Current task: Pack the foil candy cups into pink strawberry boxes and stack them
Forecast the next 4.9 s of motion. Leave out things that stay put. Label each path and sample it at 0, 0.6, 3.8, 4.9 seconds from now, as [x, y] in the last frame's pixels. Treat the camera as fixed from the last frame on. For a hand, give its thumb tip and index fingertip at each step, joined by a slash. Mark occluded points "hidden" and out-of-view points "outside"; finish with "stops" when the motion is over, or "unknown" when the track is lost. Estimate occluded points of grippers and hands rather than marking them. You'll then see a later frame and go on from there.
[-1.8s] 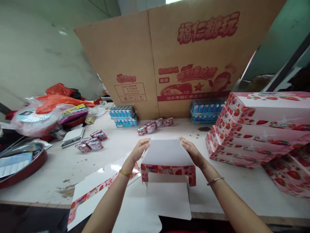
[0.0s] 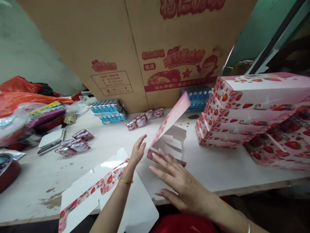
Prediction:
pink strawberry box: [169, 141] [168, 138] [174, 130] hidden
bunch of foil candy cups: [140, 120] [140, 118] [171, 128] [171, 128]
right hand: [160, 193]/[149, 173] [180, 126]/[179, 125] [185, 138]/[190, 126] unknown

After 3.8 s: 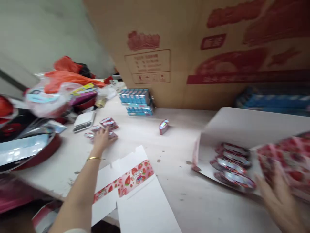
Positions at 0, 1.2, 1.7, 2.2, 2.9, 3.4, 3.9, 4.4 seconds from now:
pink strawberry box: [232, 154] hidden [225, 147] [232, 148] [237, 151] [224, 139] [239, 176] [238, 166]
bunch of foil candy cups: [108, 135] hidden [222, 166] [233, 170] [253, 174] [253, 174] hidden hidden
bunch of foil candy cups: [109, 123] [109, 123] [115, 123] [219, 155] [211, 158] [211, 158] hidden hidden
left hand: [115, 137]/[108, 128] [130, 124]/[117, 111] [123, 125]/[114, 123] [225, 169]/[215, 143] unknown

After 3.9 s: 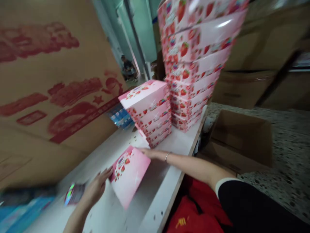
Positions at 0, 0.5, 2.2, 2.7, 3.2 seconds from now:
pink strawberry box: [130, 175] [128, 169] [129, 169] [120, 177] [129, 67]
left hand: [111, 178]/[117, 174] [140, 183]/[127, 168] [133, 187]/[126, 174] [119, 197]/[102, 186] [120, 73]/[105, 65]
right hand: [133, 152]/[132, 150] [145, 171]/[135, 163] [147, 167]/[140, 160] [135, 183]/[134, 164] [144, 41]/[153, 36]

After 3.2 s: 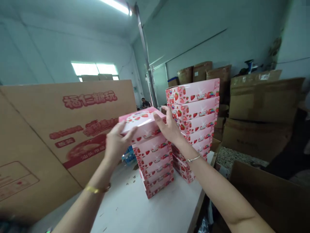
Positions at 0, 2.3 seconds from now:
left hand: [136, 128]/[129, 121] outside

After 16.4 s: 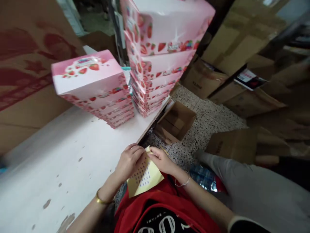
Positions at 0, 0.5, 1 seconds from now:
yellow sticker sheet: [144, 175] [180, 167] [180, 157]
left hand: [143, 154]/[147, 153] [170, 137]/[168, 137] unknown
right hand: [147, 155]/[148, 158] [189, 164]/[187, 166] [187, 156]/[186, 159]

